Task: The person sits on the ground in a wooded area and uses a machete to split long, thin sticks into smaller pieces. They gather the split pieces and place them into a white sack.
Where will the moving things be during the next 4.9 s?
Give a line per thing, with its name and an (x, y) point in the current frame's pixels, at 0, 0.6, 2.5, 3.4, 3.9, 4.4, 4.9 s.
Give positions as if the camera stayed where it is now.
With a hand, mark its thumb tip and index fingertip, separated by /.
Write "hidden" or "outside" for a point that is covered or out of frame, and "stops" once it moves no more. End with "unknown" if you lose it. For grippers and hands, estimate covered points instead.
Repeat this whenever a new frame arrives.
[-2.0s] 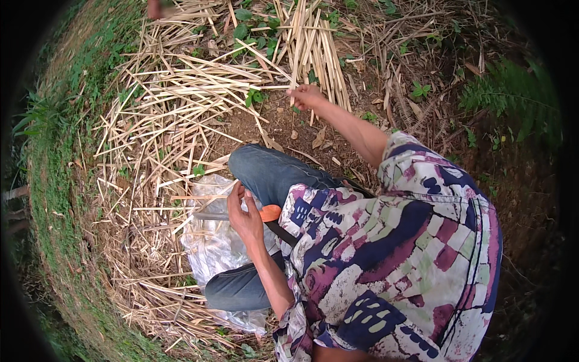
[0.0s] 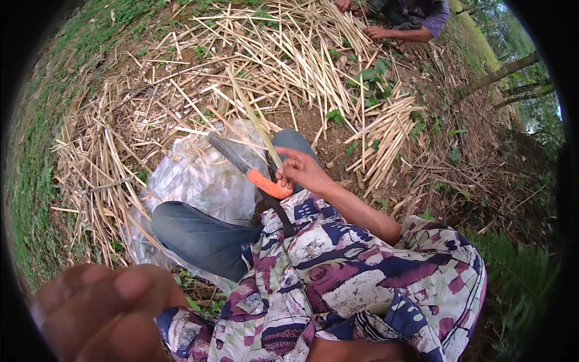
machete with orange handle: (246, 168) (246, 168) (165, 143) (170, 145) (176, 136) (180, 148) (176, 142)
greenish bamboo stick: (256, 123) (234, 175) (176, 152) (174, 159) (176, 153) (179, 160) (180, 158)
left hand: (172, 352)/(146, 361) (226, 186)/(227, 166) (170, 143)/(165, 144) (138, 89)/(128, 73) (122, 77)/(115, 57) (131, 92)/(125, 75) (116, 148)/(113, 138)
right hand: (278, 170)/(275, 150) (240, 181)/(229, 164) (191, 168)/(198, 145) (198, 177)/(205, 157) (203, 170)/(211, 150) (205, 170)/(210, 154) (203, 165)/(210, 146)

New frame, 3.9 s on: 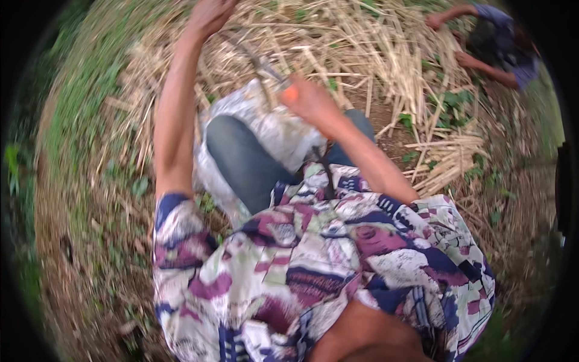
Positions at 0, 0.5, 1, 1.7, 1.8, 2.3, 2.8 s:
machete with orange handle: (270, 72) (269, 83) (267, 77) (283, 49) (289, 40) (232, 29) (248, 28)
greenish bamboo stick: (262, 87) (263, 93) (264, 92) (251, 56) (258, 46) (232, 51) (254, 44)
left hand: (239, 8)/outside (239, 24)/(237, 10) (207, 64)/(207, 55) (261, 59)/(257, 60) (266, 49)/(261, 51) (269, 71)/(258, 68) (258, 52)/(256, 49)
right hand: (281, 110)/(293, 98) (283, 110)/(292, 101) (283, 105)/(294, 95) (277, 57)/(285, 39) (281, 46)/(291, 26) (276, 52)/(288, 45) (275, 52)/(283, 42)

